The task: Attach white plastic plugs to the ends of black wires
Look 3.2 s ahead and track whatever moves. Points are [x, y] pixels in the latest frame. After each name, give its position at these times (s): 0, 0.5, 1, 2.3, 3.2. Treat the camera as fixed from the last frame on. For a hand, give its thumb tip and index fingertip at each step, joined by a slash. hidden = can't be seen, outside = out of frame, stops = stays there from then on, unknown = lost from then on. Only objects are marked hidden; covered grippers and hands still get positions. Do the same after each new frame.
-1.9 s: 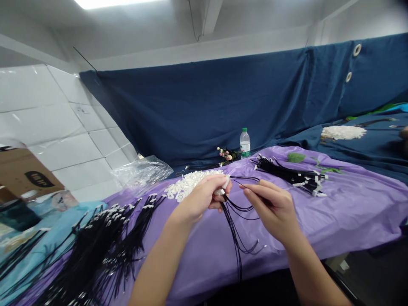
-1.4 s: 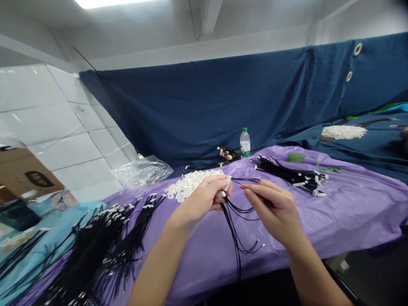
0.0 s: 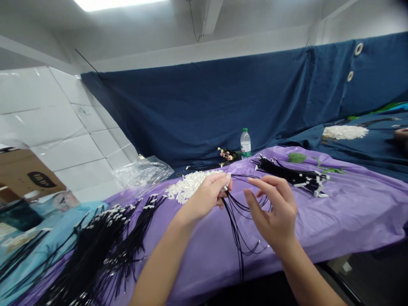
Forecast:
bundle of black wires with white plugs: [234, 198] [222, 185] [224, 191] [238, 201] [240, 205]
left hand: [231, 177]/[230, 191] [213, 165]/[213, 175] [216, 169]/[217, 181] [233, 180]/[234, 197] [242, 187]/[236, 203]
right hand: [250, 192]/[249, 184] [233, 206]/[217, 201] [269, 184]/[259, 183] [254, 193]/[255, 200] [250, 191]/[248, 190]

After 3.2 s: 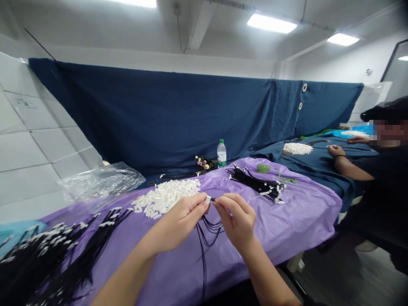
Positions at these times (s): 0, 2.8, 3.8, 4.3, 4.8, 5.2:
bundle of black wires with white plugs: [207, 219] [193, 191] [195, 164] [194, 166] [195, 169] [191, 163]
left hand: [210, 201]/[203, 217] [179, 184]/[181, 189] [178, 146]/[181, 159] [175, 147]/[177, 161] [177, 150]/[178, 162] [172, 151]/[175, 161]

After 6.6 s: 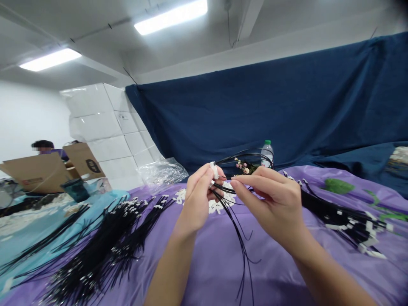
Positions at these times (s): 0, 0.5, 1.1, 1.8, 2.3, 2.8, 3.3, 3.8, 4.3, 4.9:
bundle of black wires with white plugs: [227, 187] [229, 188] [231, 186] [230, 185] [223, 179] [224, 180] [226, 182] stops
left hand: [213, 167]/[222, 179] [215, 167]/[224, 179] [222, 168]/[227, 180] [222, 166]/[226, 177] [205, 159]/[210, 165] [211, 161]/[215, 165] [216, 163]/[221, 168] [215, 162]/[219, 170] [204, 159]/[210, 168] [210, 161]/[214, 170]
right hand: [237, 182]/[233, 183] [237, 182]/[234, 182] [236, 181]/[231, 181] [236, 178]/[231, 177] [258, 174]/[256, 165] [228, 192]/[223, 192] [231, 191]/[231, 196] [227, 186]/[226, 190] [279, 182]/[276, 176] [357, 172]/[339, 170]

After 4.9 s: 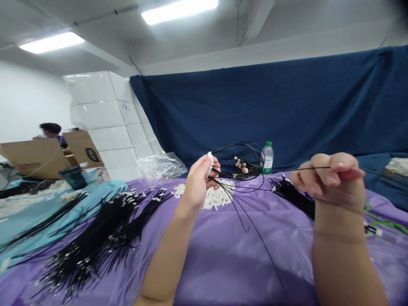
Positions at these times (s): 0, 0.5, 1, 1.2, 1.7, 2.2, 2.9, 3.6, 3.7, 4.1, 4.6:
bundle of black wires with white plugs: [228, 178] [235, 183] [234, 187] [235, 188] [237, 188] [238, 188] [238, 186] [234, 183] [235, 183] [228, 178] [229, 177]
left hand: [214, 156]/[218, 165] [221, 160]/[224, 168] [222, 163]/[227, 173] [224, 163]/[229, 175] [228, 164]/[233, 177] [231, 164]/[235, 176] [231, 163]/[234, 176] [219, 159]/[224, 165] [220, 160]/[225, 166] [216, 159]/[220, 164] [217, 160]/[219, 164]
right hand: [359, 173]/[341, 170] [300, 186]/[291, 170] [244, 178]/[240, 182] [246, 178]/[241, 184] [246, 178]/[242, 185] [244, 177]/[242, 187] [242, 176]/[241, 189] [264, 163]/[262, 160] [265, 159]/[262, 157] [261, 199]/[260, 195] [233, 205]/[227, 209]

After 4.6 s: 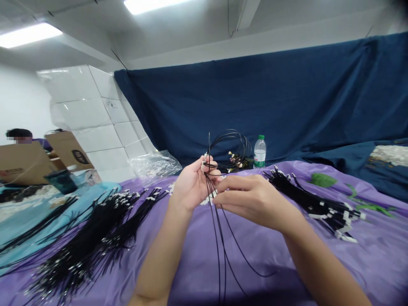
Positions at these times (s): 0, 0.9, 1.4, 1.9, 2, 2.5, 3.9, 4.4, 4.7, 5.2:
bundle of black wires with white plugs: [218, 173] [232, 179] [230, 180] [230, 183] [230, 183] [229, 185] [225, 177] [221, 172] stops
left hand: [207, 156]/[208, 160] [216, 157]/[220, 163] [218, 157]/[221, 165] [218, 157]/[223, 164] [218, 156]/[222, 164] [220, 159]/[227, 168] [214, 153]/[221, 160] [203, 154]/[212, 157] [205, 153]/[214, 156] [206, 152]/[212, 154]
right hand: [221, 201]/[216, 206] [370, 251]/[335, 237] [244, 169]/[247, 176] [241, 171]/[243, 179] [242, 171]/[243, 178] [235, 170]/[233, 175] [240, 171]/[235, 162] [227, 186]/[222, 189] [225, 185]/[223, 188] [220, 174]/[220, 171]

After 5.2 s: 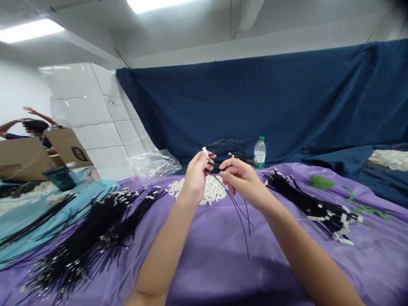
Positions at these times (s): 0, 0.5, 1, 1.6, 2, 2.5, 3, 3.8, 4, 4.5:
bundle of black wires with white plugs: [223, 170] [221, 168] [230, 174] [230, 178] [231, 178] [232, 178] [228, 176] [215, 169] [213, 168] [226, 177]
left hand: [207, 151]/[213, 154] [204, 149]/[209, 153] [215, 153]/[221, 158] [218, 159]/[228, 165] [220, 160]/[229, 166] [221, 162]/[230, 167] [212, 154]/[219, 160] [200, 154]/[203, 156] [197, 154]/[202, 156] [207, 154]/[213, 157]
right hand: [221, 174]/[221, 171] [264, 144]/[256, 145] [258, 158]/[259, 160] [240, 171]/[242, 178] [239, 172]/[242, 181] [237, 172]/[240, 183] [241, 171]/[238, 165] [224, 207]/[219, 214] [257, 206]/[251, 205] [291, 189]/[270, 185]

